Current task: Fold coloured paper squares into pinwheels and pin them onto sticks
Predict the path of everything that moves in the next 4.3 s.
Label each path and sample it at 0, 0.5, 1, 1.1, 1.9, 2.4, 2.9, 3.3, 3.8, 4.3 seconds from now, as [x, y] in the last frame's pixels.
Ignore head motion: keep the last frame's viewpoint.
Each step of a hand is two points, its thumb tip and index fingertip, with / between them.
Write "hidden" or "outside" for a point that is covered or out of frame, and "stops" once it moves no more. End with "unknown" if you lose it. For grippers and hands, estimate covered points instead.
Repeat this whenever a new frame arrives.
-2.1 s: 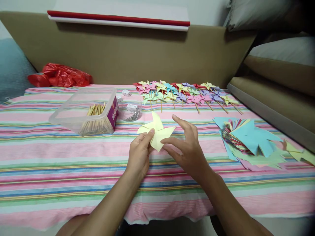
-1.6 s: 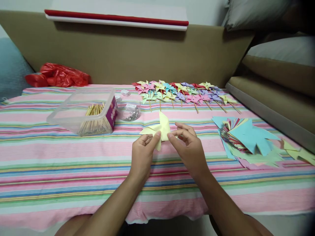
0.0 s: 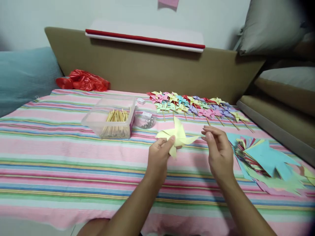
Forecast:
yellow paper pinwheel: [177, 137] [184, 149] [172, 142] [172, 142] [176, 135] [188, 140] [191, 141] [194, 144] stops
left hand: [177, 136]/[178, 142] [176, 146]/[188, 147] [165, 138]/[179, 139] [166, 138]/[178, 138] [170, 132]/[168, 144] [186, 142]/[179, 152] [189, 145]/[186, 152] [192, 149]/[193, 152] [194, 151]/[196, 151] [194, 148]/[192, 154]
right hand: [208, 135]/[204, 130] [146, 118]/[144, 118] [143, 122]/[146, 120] [143, 123]/[146, 121] [187, 124]/[189, 127] [191, 150]/[187, 150] [196, 149]/[190, 150] [199, 151]/[193, 152] [201, 150]/[194, 152] [197, 149]/[200, 148]

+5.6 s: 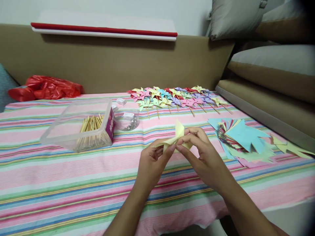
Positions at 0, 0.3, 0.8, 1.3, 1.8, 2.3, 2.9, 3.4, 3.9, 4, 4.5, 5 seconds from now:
yellow paper pinwheel: [176, 140] [176, 139] [176, 139] [176, 141] [174, 142] [167, 141] [171, 127] [185, 125] [188, 128] [186, 126] [200, 128] [218, 147]
small metal pin: hidden hidden hidden hidden hidden hidden [171, 129] [185, 126] [188, 129] [185, 127] [200, 129] hidden
thin wooden stick: hidden hidden hidden hidden hidden hidden hidden hidden [126, 77] [135, 100] [170, 142] [184, 148]
left hand: [175, 146]/[177, 144] [175, 144]/[175, 152] [176, 144]/[175, 148] [174, 147]/[175, 150] [173, 146]/[171, 148] [168, 143]/[163, 137] [69, 116]/[73, 116] unknown
right hand: [179, 145]/[176, 148] [177, 145]/[179, 146] [179, 143]/[188, 130] [177, 144]/[176, 142] [176, 145]/[174, 145] [168, 143]/[164, 139] [173, 129]/[169, 130] [187, 126]/[182, 127] [189, 126]/[184, 126] [189, 125]/[184, 127] [206, 127]/[195, 125] [220, 138]/[215, 140]

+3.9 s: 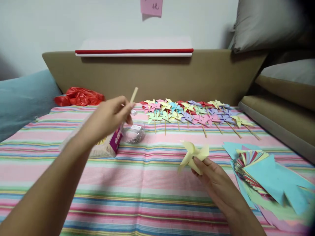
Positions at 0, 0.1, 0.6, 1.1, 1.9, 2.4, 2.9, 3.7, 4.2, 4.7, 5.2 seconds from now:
yellow paper pinwheel: [193, 156] [191, 153] [202, 167] [213, 211] [209, 212] [208, 209] [207, 211] [201, 203] [202, 206] [202, 200] [172, 170]
small metal pin: [193, 157] [190, 155] [202, 169] hidden hidden hidden hidden hidden hidden hidden hidden
thin wooden stick: [131, 101] [134, 127] [160, 183] [179, 188] [188, 205] [186, 203] [186, 207] [182, 201] [181, 209] [183, 204] hidden
left hand: [135, 108]/[128, 116] [147, 115]/[141, 129] [167, 178]/[159, 192] [180, 195]/[172, 204] [186, 210]/[180, 217] [183, 208]/[179, 215] [188, 212]/[179, 218] [180, 206]/[169, 218] [180, 208]/[169, 224] [178, 205]/[169, 219] [167, 182]/[161, 194]
right hand: [194, 156]/[189, 152] [194, 154]/[189, 152] [208, 169]/[197, 161] [218, 200]/[212, 198] [207, 212]/[204, 206] [208, 210]/[203, 203] [211, 216]/[200, 206] [200, 199]/[198, 197] [208, 205]/[197, 192] [199, 197]/[195, 191] [185, 166]/[174, 160]

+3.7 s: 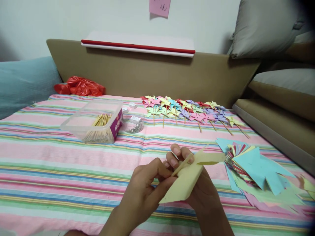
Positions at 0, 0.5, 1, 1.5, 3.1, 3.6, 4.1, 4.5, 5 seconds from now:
yellow paper pinwheel: [192, 170] [193, 171] [193, 167] [167, 148] hidden hidden hidden hidden hidden
light blue paper square: [261, 167] [261, 167] [261, 167] [261, 167] [261, 167] [261, 167] [256, 159] [261, 163] [260, 159]
left hand: [173, 177]/[162, 187] [173, 176]/[163, 187] [172, 174]/[163, 184] [163, 159]/[156, 171] unknown
right hand: [191, 162]/[190, 164] [198, 165]/[189, 161] [190, 161]/[188, 160] [180, 142]/[170, 141] [202, 114]/[205, 112] [266, 140]/[264, 138] [245, 163]/[243, 155] [253, 164]/[244, 157] [261, 158]/[252, 156]

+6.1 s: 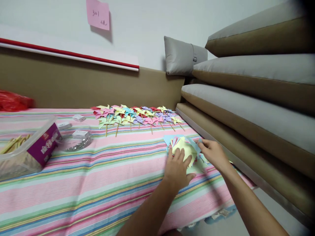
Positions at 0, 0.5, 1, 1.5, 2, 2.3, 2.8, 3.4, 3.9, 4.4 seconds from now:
light blue paper square: [198, 148] [198, 129] [90, 164] [92, 161] [97, 159] [98, 159] [99, 161] [98, 162] [106, 166] [102, 164]
left hand: [198, 175]/[192, 156] [164, 153]/[163, 143] [87, 162]/[96, 160] [86, 160]/[96, 154] [93, 164]/[101, 155] [96, 164]/[103, 155] [100, 166]/[103, 165] [97, 166]/[99, 161] [101, 172]/[100, 156] [100, 165]/[102, 172]
right hand: [198, 142]/[195, 147] [206, 127]/[198, 128] [102, 151]/[105, 162] [103, 180]/[105, 157] [105, 168]/[106, 168] [106, 167]/[108, 169] [104, 167]/[108, 170] [106, 164]/[118, 150] [106, 163]/[106, 165] [102, 163]/[103, 167]

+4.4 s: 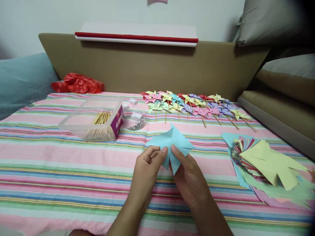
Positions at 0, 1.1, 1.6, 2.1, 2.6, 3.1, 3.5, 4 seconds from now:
light blue paper square: [171, 147] [162, 141] [164, 143] stops
left hand: [169, 147]/[168, 154] [161, 145]/[157, 155] [165, 146]/[162, 154] stops
right hand: [172, 146]/[171, 150] [166, 150]/[166, 153] [166, 150]/[168, 154] [166, 149]/[168, 153] [167, 150]/[168, 154] stops

